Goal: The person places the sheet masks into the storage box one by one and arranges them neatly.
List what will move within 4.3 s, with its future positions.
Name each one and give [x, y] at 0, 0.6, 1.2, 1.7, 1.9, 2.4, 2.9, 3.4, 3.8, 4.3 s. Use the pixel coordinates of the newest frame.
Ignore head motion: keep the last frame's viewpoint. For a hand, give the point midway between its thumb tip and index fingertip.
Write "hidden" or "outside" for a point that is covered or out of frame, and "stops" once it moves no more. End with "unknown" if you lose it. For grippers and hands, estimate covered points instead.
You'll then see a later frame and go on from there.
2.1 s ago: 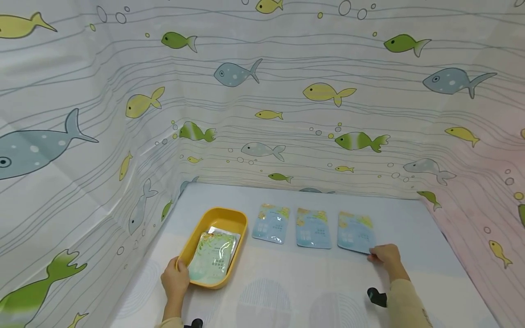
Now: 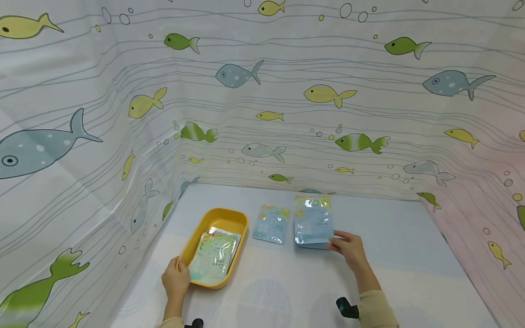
blue sheet mask packet: [313, 219] [285, 222] [254, 229] [234, 239] [230, 242] [225, 245] [216, 253] [211, 257] stops
right hand: [329, 237] [299, 237] [269, 242] [248, 251] [242, 253] [233, 257] [225, 262] [223, 269] [238, 263] [274, 246]

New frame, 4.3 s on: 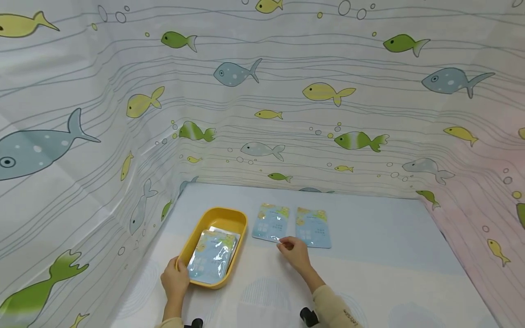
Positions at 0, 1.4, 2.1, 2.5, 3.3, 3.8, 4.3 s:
blue sheet mask packet: [313, 228] [313, 228] [312, 228] [313, 229] [312, 229] [306, 224] [293, 225]
right hand: [274, 246] [322, 239] [324, 243] [326, 246] [324, 246] [317, 241] [304, 241]

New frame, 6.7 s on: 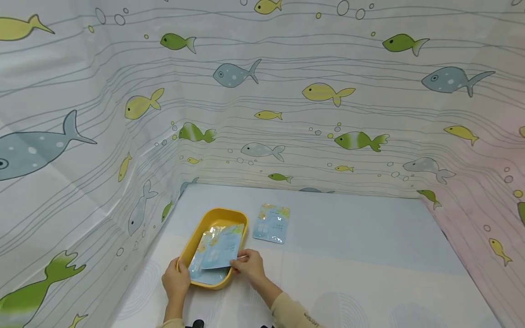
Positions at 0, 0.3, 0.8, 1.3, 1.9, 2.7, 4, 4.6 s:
right hand: [228, 262] [233, 262] [266, 238] [273, 239] [278, 240] [273, 242] [284, 248] [279, 246]

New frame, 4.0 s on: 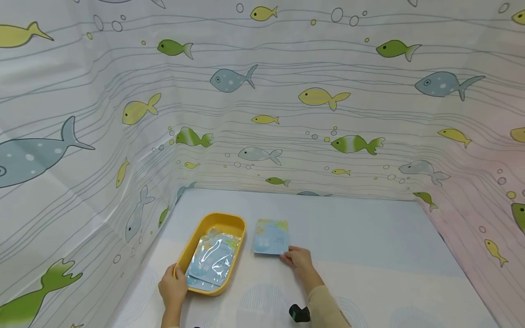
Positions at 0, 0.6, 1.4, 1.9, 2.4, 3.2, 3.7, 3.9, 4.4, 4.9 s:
blue sheet mask packet: [271, 237] [265, 236] [240, 239] [231, 244] [222, 250] [209, 261] [209, 261] [208, 260] [208, 261] hidden
right hand: [282, 253] [278, 250] [254, 253] [244, 257] [235, 262] [221, 269] stops

